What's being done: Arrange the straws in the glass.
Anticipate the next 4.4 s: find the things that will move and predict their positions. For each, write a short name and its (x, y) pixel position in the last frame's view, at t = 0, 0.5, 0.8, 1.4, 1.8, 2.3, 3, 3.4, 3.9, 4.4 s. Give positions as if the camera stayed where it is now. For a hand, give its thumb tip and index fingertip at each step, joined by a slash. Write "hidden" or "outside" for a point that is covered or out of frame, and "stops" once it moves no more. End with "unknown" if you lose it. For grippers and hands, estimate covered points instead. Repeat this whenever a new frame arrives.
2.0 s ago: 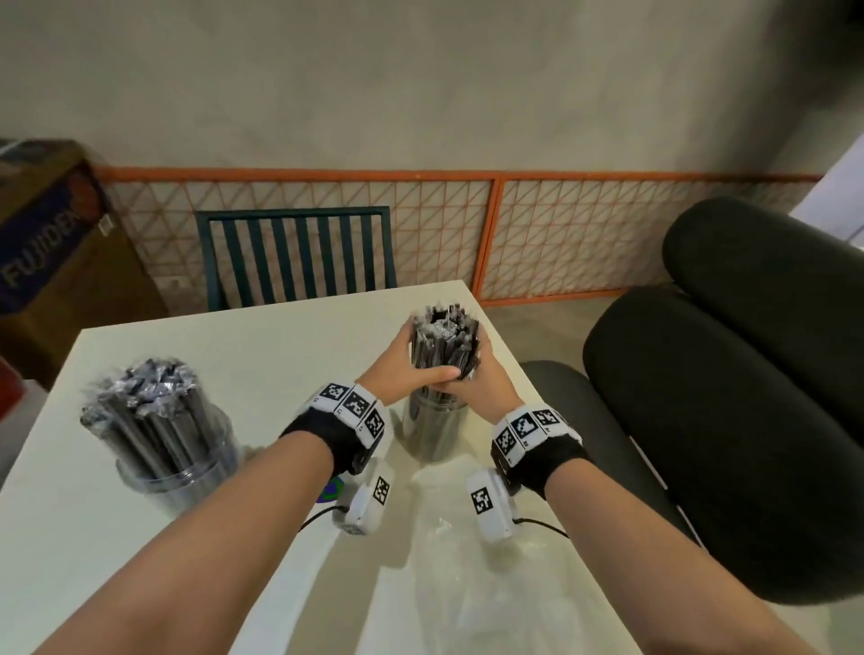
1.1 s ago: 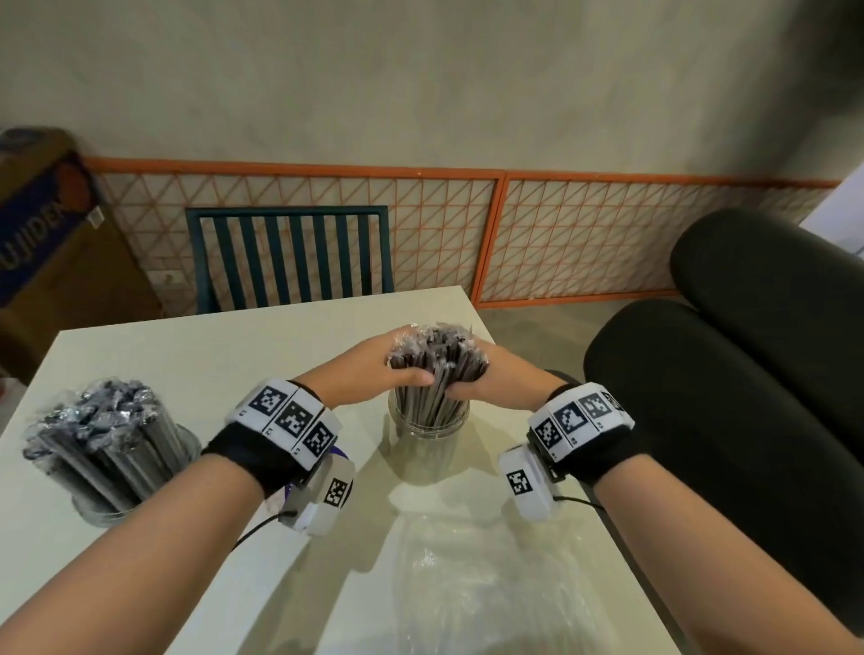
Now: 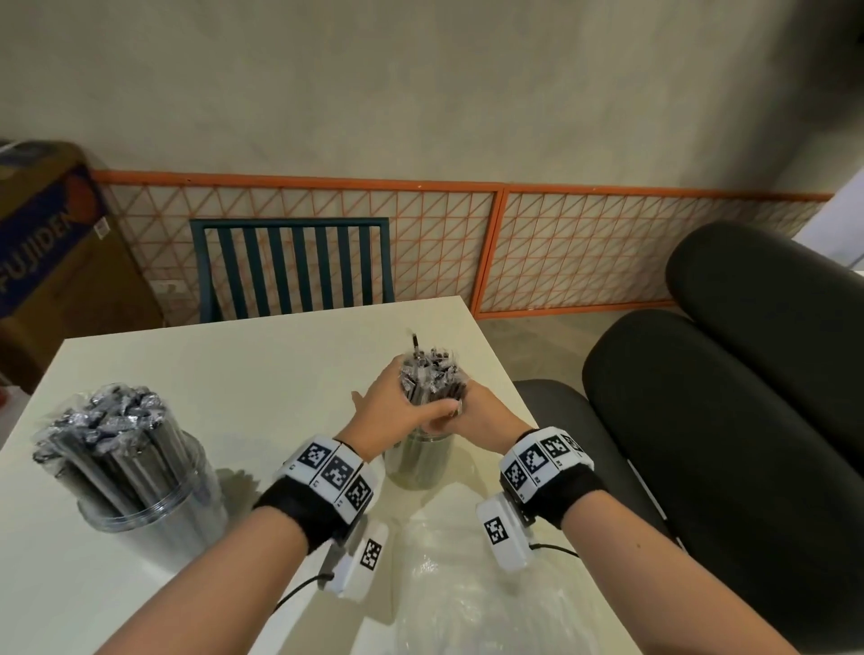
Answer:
left hand: (457, 402)/(433, 360) (448, 391)/(411, 352) (430, 374)/(429, 346) (447, 395)/(422, 360) (430, 425)/(426, 383) (442, 398)/(428, 364) (455, 412)/(434, 377) (454, 426)/(422, 373) (434, 424)/(399, 365) (237, 554)/(226, 535)
right hand: (422, 427)/(426, 372) (413, 420)/(420, 351) (436, 392)/(428, 343) (415, 418)/(424, 350) (438, 429)/(428, 379) (431, 410)/(430, 365) (436, 425)/(429, 370) (438, 437)/(439, 369) (460, 436)/(462, 368) (340, 513)/(333, 496)

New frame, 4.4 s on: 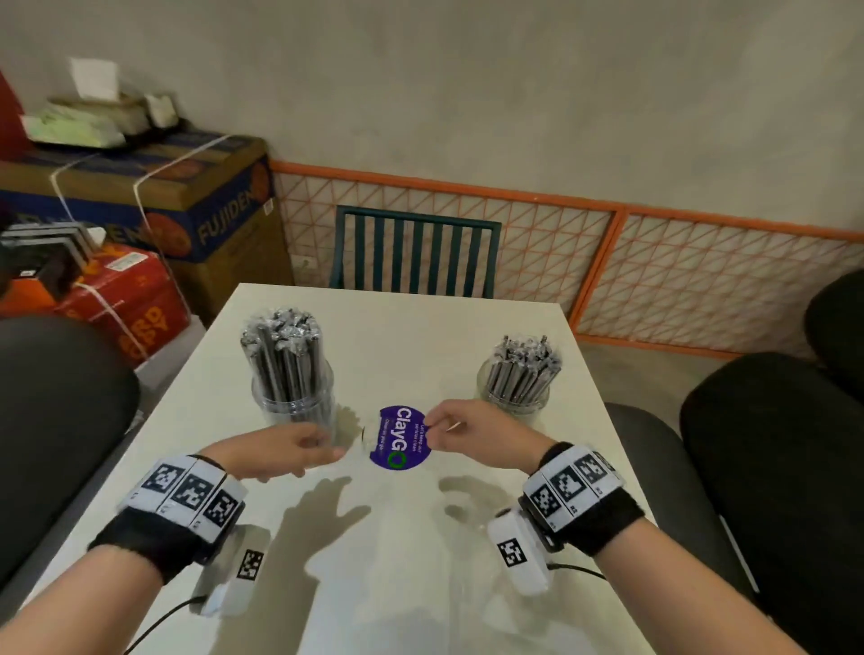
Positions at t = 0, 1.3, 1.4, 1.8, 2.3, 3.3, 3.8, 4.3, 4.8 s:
larger bundle of wrapped black straws: (286, 362) (281, 348) (278, 343) (285, 358) (272, 363) (282, 345) (281, 348) (287, 362) (286, 365)
left hand: (348, 450)/(339, 440) (284, 354)/(287, 306) (273, 350)/(280, 299) (294, 381)/(269, 313) (256, 347)/(253, 304) (281, 351)/(261, 290) (275, 350)/(269, 306) (291, 366)/(251, 314) (275, 380)/(260, 313)
right hand: (429, 442)/(425, 430) (266, 359)/(303, 309) (269, 366)/(304, 299) (273, 399)/(325, 321) (308, 394)/(339, 328) (278, 360)/(314, 295) (279, 363)/(305, 306) (288, 398)/(316, 328) (296, 405)/(335, 325)

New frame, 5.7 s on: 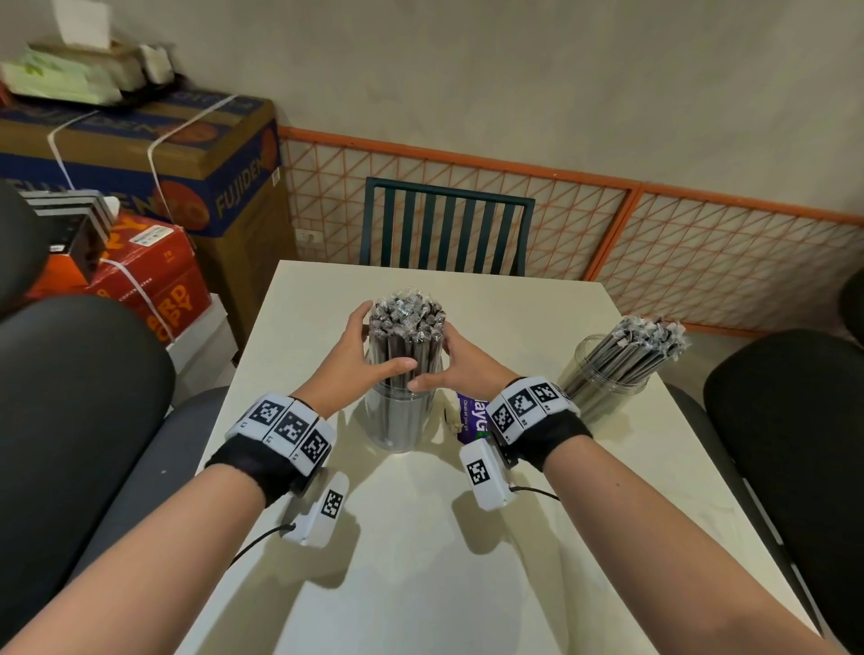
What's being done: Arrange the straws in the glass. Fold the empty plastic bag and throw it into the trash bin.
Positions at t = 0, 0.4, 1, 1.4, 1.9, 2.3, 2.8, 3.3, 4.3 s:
clear plastic bag: (597, 574) (597, 574) (597, 574) (600, 558) (575, 520) (585, 527) (554, 500) (566, 467) (555, 453)
left hand: (413, 362)/(373, 301) (408, 373)/(361, 315) (547, 529)/(509, 506) (631, 576)/(571, 568) (601, 567)/(605, 555) (610, 501)/(645, 552) (644, 573)/(636, 543) (700, 572)/(703, 526) (701, 595)/(713, 598)
right hand: (402, 387)/(422, 320) (412, 392)/(440, 326) (709, 532)/(691, 502) (768, 614)/(783, 609) (751, 601)/(708, 551) unknown

